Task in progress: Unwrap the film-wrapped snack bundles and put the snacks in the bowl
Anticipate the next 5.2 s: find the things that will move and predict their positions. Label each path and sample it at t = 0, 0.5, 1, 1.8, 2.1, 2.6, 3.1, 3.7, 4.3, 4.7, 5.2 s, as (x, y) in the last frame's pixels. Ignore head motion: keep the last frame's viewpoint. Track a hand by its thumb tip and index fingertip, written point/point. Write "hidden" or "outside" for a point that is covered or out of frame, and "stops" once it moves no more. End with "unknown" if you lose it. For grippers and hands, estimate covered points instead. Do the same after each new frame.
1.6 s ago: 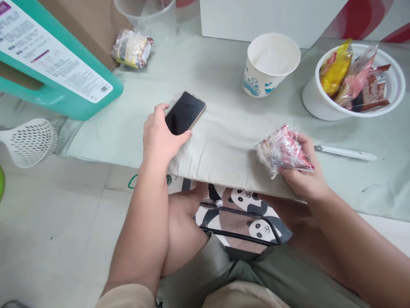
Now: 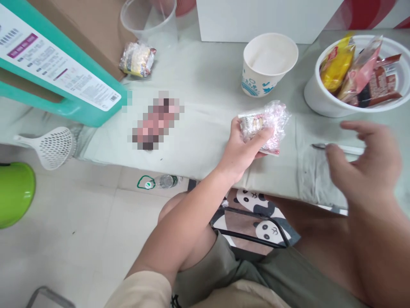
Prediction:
red and white snack packet: (265, 130) (290, 121) (306, 129) (288, 117) (274, 110) (305, 138) (308, 147) (312, 151) (305, 160) (306, 150) (300, 137)
clear plastic film: (265, 127) (291, 118) (306, 127) (290, 114) (275, 107) (307, 138) (313, 146) (323, 147) (320, 158) (327, 132) (316, 120)
white utility knife: (346, 150) (356, 139) (336, 157) (309, 157) (342, 145) (391, 147) stops
left hand: (277, 127)/(257, 123) (294, 123)/(280, 110) (307, 136)/(300, 117) (295, 110)/(268, 103) (267, 94)/(260, 94) (310, 125)/(299, 123) (320, 130)/(306, 123) (326, 155)/(306, 126) (301, 170)/(307, 137) (307, 166)/(304, 118) (304, 124)/(298, 118)
right hand: (324, 147)/(332, 124) (345, 147)/(345, 144) (328, 148)/(312, 153) (299, 161)/(288, 169) (335, 151)/(324, 142) (320, 151)/(341, 124) (350, 143)/(346, 143) (391, 128)/(381, 132) (360, 136)/(347, 140) (407, 141)/(409, 137) (322, 158)/(320, 161)

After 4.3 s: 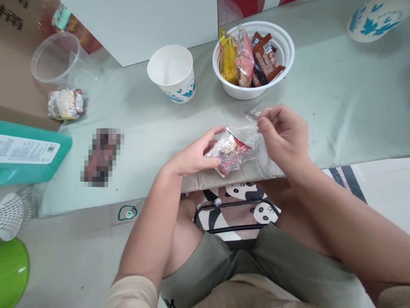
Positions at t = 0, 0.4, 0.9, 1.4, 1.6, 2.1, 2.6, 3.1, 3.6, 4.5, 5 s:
red and white snack packet: (231, 151) (227, 143) (219, 133) (201, 126) (216, 135) (225, 138) (222, 139) (228, 136) (247, 127) (303, 29) (254, 55)
clear plastic film: (240, 145) (236, 122) (219, 116) (204, 121) (217, 135) (227, 140) (225, 142) (215, 140) (227, 147) (219, 141) (217, 141)
left hand: (225, 163)/(230, 129) (226, 158)/(220, 114) (212, 122)/(212, 116) (183, 111)/(180, 110) (204, 117)/(200, 112) (216, 133)/(207, 114) (218, 152)/(215, 156) (194, 137)/(189, 142) (198, 137)/(189, 147) (168, 121)/(174, 130) (169, 121)/(177, 131)
right hand: (257, 118)/(254, 123) (279, 115)/(281, 110) (237, 147)/(234, 151) (237, 160)/(237, 162) (234, 145)/(237, 129) (241, 134)/(246, 124) (226, 144)/(231, 136) (222, 151)/(228, 131) (243, 139)/(244, 118) (305, 51)/(324, 5) (253, 46)/(247, 23)

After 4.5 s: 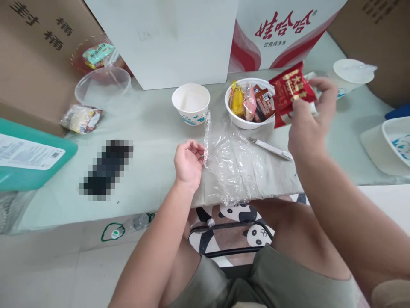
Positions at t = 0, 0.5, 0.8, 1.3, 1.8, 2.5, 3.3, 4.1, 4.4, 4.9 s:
red and white snack packet: (293, 93) (258, 100) (250, 95) (257, 101) stops
clear plastic film: (232, 161) (231, 161) (231, 161) (223, 159) (216, 158) (221, 158) (227, 154) (221, 149) (225, 151) (229, 153)
left hand: (191, 141)/(194, 149) (192, 141)/(198, 150) (187, 137)/(193, 149) (199, 155)/(197, 146) (178, 145)/(177, 138) (213, 163)/(209, 160) (182, 141)/(192, 153) (169, 135)/(150, 118) (184, 150)/(184, 136) (181, 144)/(179, 145)
right hand: (295, 106)/(305, 85) (258, 96)/(253, 81) (244, 103)/(238, 91) (237, 159)/(243, 138) (251, 154)/(253, 141) (254, 144)/(257, 133) (279, 138)/(275, 139) (257, 150)/(269, 129) (270, 142)/(271, 130) (271, 141)/(269, 143)

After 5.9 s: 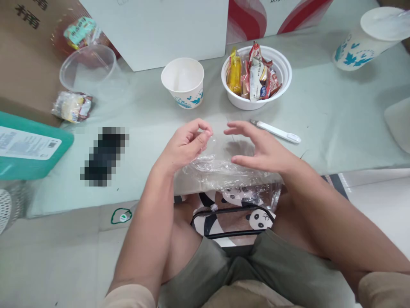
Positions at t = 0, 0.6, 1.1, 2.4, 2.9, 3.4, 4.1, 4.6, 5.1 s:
clear plastic film: (227, 171) (242, 132) (231, 144) (225, 139) (221, 137) (220, 150) (223, 148) (225, 148) (224, 138)
left hand: (220, 132)/(209, 137) (196, 109)/(213, 124) (225, 136)/(213, 137) (225, 143)/(198, 106) (212, 135)/(200, 104) (194, 117)/(188, 108) (211, 143)/(208, 126) (208, 133)/(206, 136) (194, 112)/(191, 112)
right hand: (228, 164)/(224, 127) (246, 127)/(254, 133) (244, 128)/(249, 139) (246, 134)/(253, 115) (238, 148)/(239, 127) (242, 142)/(246, 123) (246, 142)/(244, 126) (250, 140)/(252, 144) (232, 150)/(238, 147)

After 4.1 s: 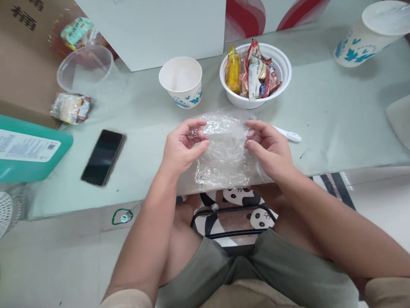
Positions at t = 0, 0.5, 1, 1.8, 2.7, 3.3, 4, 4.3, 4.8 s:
clear plastic film: (222, 148) (224, 148) (222, 138) (225, 136) (221, 148) (219, 154) (228, 149) (227, 143) (231, 145)
left hand: (210, 143)/(206, 126) (206, 133)/(205, 136) (192, 112)/(189, 112) (217, 143)/(213, 142) (198, 128)/(198, 139) (212, 140)/(210, 117) (229, 152)/(232, 138) (230, 143)/(225, 131) (231, 147)/(225, 140)
right hand: (245, 142)/(243, 126) (249, 140)/(252, 143) (231, 150)/(237, 147) (242, 140)/(239, 131) (245, 142)/(243, 151) (221, 171)/(219, 165) (228, 157)/(222, 151) (239, 140)/(238, 136) (228, 149)/(230, 145)

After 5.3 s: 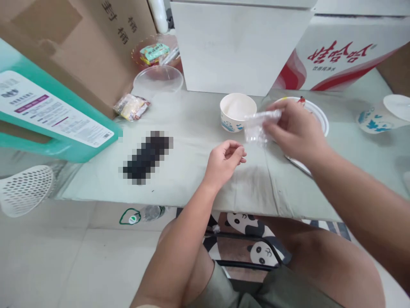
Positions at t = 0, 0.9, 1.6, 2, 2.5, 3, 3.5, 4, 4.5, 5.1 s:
clear plastic film: (259, 127) (234, 113) (239, 110) stops
white utility knife: (300, 165) (300, 165) (300, 165) (300, 165) (300, 165) (300, 165) (303, 164) (296, 172) (274, 184) (268, 186)
film-wrapped yellow and brown snack bundle: (132, 107) (132, 107) (128, 110) (139, 118) (154, 113) (250, 172) (267, 171) (268, 167) (271, 167) (262, 160)
left hand: (247, 146)/(243, 150) (206, 134)/(200, 133) (128, 150)/(137, 153) (128, 151)/(138, 148) (137, 139)/(147, 138) (256, 172)/(246, 146) (272, 172)/(266, 157) (272, 173)/(264, 155) (276, 172)/(270, 158) (265, 158)/(257, 152)
right hand: (263, 123)/(262, 113) (224, 105)/(234, 104) (131, 126)/(121, 110) (144, 130)/(133, 125) (157, 128)/(144, 118) (253, 190)/(248, 179) (301, 174)/(300, 158) (307, 179)/(296, 173) (282, 181)/(274, 188) (274, 188)/(272, 199)

